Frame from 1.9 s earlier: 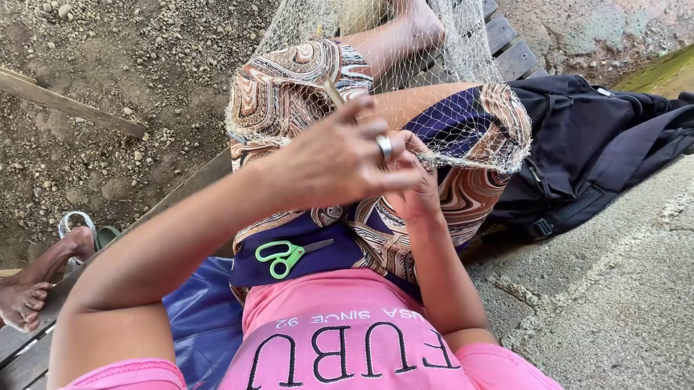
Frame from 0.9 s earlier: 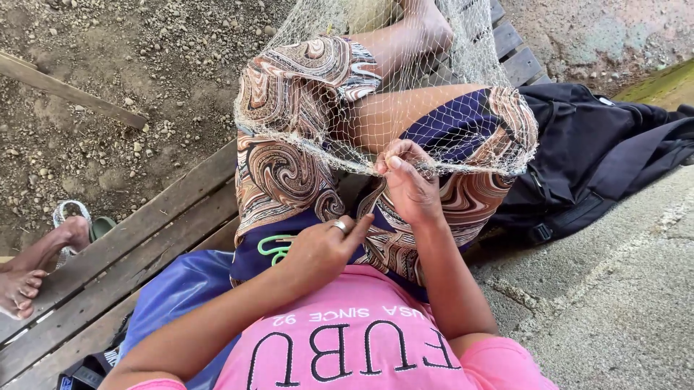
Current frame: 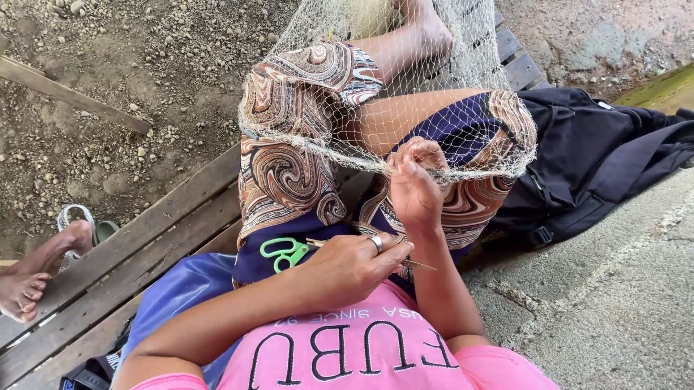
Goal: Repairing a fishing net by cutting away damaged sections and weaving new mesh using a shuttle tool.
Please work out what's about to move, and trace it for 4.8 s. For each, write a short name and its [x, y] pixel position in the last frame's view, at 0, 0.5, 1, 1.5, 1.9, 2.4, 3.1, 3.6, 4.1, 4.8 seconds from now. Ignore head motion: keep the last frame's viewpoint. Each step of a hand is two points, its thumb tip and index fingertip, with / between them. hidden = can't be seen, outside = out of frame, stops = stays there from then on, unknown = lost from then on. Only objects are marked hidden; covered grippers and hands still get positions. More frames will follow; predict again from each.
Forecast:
wooden netting shuttle: [371, 252] [359, 106] [355, 88] [395, 110] [414, 321] [384, 288] [383, 278] [429, 278] [520, 328] [364, 129]
white fishing net: [393, 91] [410, 90] [429, 88] [421, 86] [404, 91] [394, 92] [393, 93] [389, 93] [395, 98] [398, 90]
left hand: [398, 266]/[415, 246] [387, 111]/[404, 112] [381, 101]/[391, 116] [408, 172]/[434, 180] [394, 317]/[420, 319] [377, 284]/[393, 292] [379, 277]/[389, 285] [419, 279]/[436, 271] [496, 327]/[520, 317] [379, 135]/[395, 136]
right hand: [409, 162]/[418, 150] [422, 156]/[413, 160] [420, 154]/[412, 158] [399, 168]/[411, 131] [410, 155]/[402, 145] [399, 158]/[398, 157] [405, 150]/[406, 150] [432, 142]/[430, 138] [417, 158]/[431, 137] [444, 146]/[433, 141]

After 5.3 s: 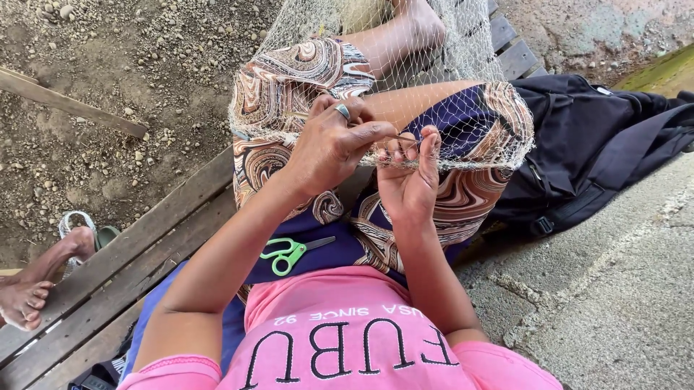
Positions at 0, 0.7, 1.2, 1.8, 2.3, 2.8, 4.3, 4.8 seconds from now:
green-handled scissors: [294, 251] [294, 251] [294, 251] [294, 251] [294, 251] hidden [407, 152] [405, 148]
wooden netting shuttle: [363, 129] [356, 100] [342, 45] [340, 46] [312, 90] [462, 170] [502, 158] [502, 162]
white fishing net: [387, 83] [406, 73] [406, 85] [399, 85] [363, 84] [363, 84] [329, 85] [321, 87]
left hand: [376, 131]/[391, 132] [448, 149]/[457, 140] outside/[346, 12] outside/[338, 18] [314, 86]/[320, 80] [338, 211]/[342, 201] [395, 172]/[406, 167] [391, 167]/[400, 168]
right hand: [434, 138]/[425, 133] [430, 143]/[422, 130] [402, 145]/[407, 131] [396, 143]/[399, 143] [366, 192]/[359, 187] [432, 164]/[405, 161] [456, 152]/[453, 153] [457, 152]/[454, 153]

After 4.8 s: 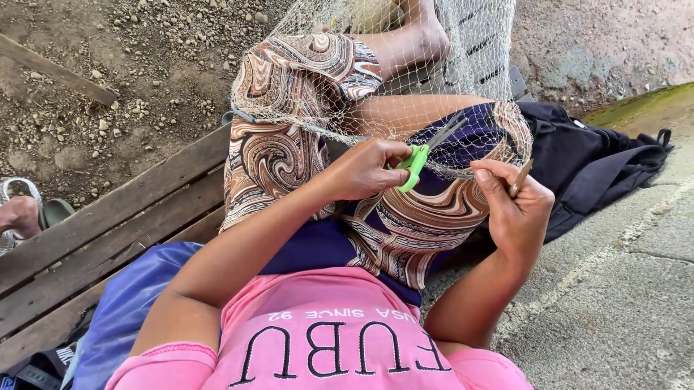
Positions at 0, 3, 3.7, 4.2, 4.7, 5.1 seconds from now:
green-handled scissors: [423, 155] [298, 242] stops
wooden netting shuttle: [519, 180] [318, 204] [220, 201] [155, 130] [199, 152] hidden
white fishing net: [388, 85] [397, 66] [426, 66] [383, 78] [400, 88] [404, 88]
left hand: [404, 172]/[412, 173] [311, 146]/[304, 152] [234, 176]/[225, 179] [172, 107]/[164, 108] [222, 129]/[225, 134] [280, 166]/[281, 141]

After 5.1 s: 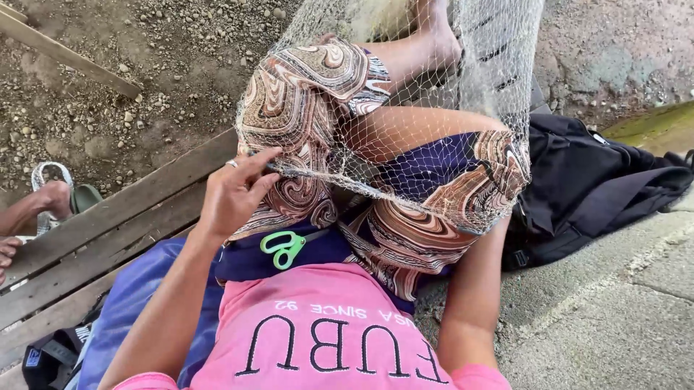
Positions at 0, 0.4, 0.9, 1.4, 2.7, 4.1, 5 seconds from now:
wooden netting shuttle: hidden hidden hidden hidden [222, 198] [212, 203] [236, 240]
white fishing net: [396, 108] [432, 124] [385, 121] [395, 121] [450, 119] [439, 114] [391, 116]
left hand: [275, 176]/[276, 152] [239, 166]/[243, 157] [185, 124]/[192, 115] [212, 136]/[219, 124] [266, 197]/[268, 182] [260, 199]/[247, 185] [224, 156]/[224, 138]
right hand: [542, 166]/[529, 156] [630, 251]/[627, 241] [512, 241]/[512, 239] [533, 169]/[507, 168] [612, 276]/[635, 260] [611, 269]/[631, 254] [517, 226]/[501, 230]

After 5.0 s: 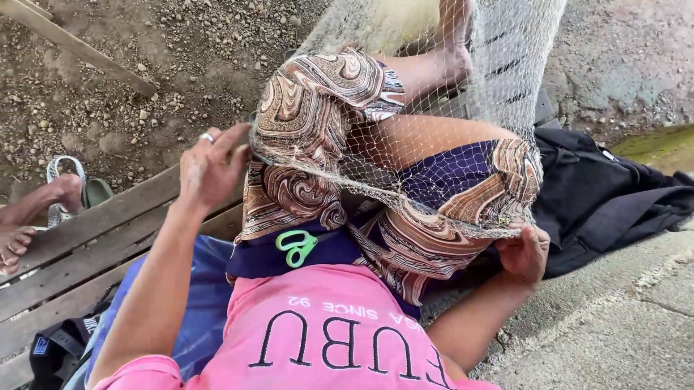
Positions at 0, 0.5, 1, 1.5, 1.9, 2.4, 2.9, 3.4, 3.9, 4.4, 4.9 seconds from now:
green-handled scissors: [305, 244] [312, 239] [299, 232] [334, 189] [334, 186] [340, 176] [343, 176] [307, 162] [313, 195] [315, 181] [239, 159]
wooden netting shuttle: [254, 230] [265, 250] [206, 249] [301, 196] [299, 201] [291, 198] [291, 197] [294, 183] [311, 211] [328, 236] [264, 210]
left hand: [246, 147]/[247, 130] [284, 238]/[289, 243] [279, 249]/[284, 231] [315, 210]/[313, 207] [317, 206]/[320, 178] [322, 196]/[322, 175] [323, 193]/[317, 186] [302, 185]/[301, 163] [320, 212]/[317, 204] [335, 195]/[337, 183] [251, 184]/[262, 171]
right hand: [531, 230]/[514, 234] [357, 216]/[365, 199] [394, 146]/[389, 138] [385, 159]/[385, 152] [386, 165]/[384, 160] [387, 169]/[387, 166] [387, 173]/[392, 171] [450, 184]/[440, 164] [465, 189]/[453, 180] [436, 194]/[426, 190] [498, 205]/[480, 163]

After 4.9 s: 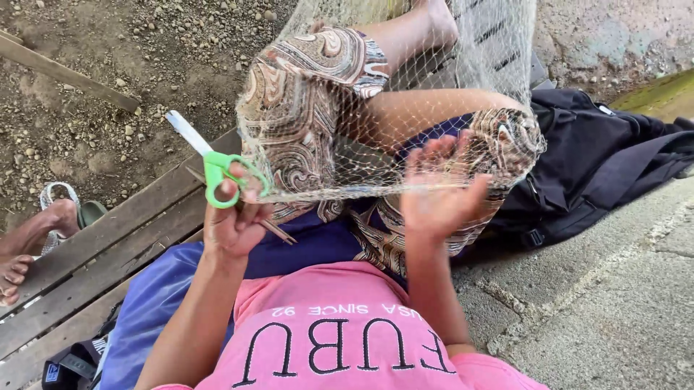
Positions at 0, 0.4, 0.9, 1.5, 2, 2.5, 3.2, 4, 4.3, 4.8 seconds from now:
green-handled scissors: [217, 163] [140, 140] [166, 120] [380, 192] [386, 185] [388, 183] [377, 187] [339, 202] [347, 201] [352, 179]
wooden netting shuttle: [249, 211] [196, 191] [176, 164] [350, 227] [357, 221] [360, 220] [348, 220] [309, 226] [324, 205] [345, 189]
white fishing net: [396, 100] [375, 92] [391, 83] [386, 89] stops
left hand: [232, 186]/[243, 172] [151, 154]/[163, 145] [208, 133]/[207, 134] [399, 202]/[396, 219] [399, 190]/[398, 205] [397, 194]/[400, 206] [386, 201]/[389, 213] [350, 229]/[360, 221] [350, 225]/[346, 229] [339, 200]/[319, 200]
right hand: [486, 177]/[464, 137] [500, 166]/[481, 144] [427, 157]/[415, 147] [413, 142]/[400, 134] [413, 141]/[402, 133] [413, 143]/[404, 134] [414, 144]/[407, 135] [386, 143]/[379, 132] [389, 144]/[388, 137] [392, 142]/[391, 139]

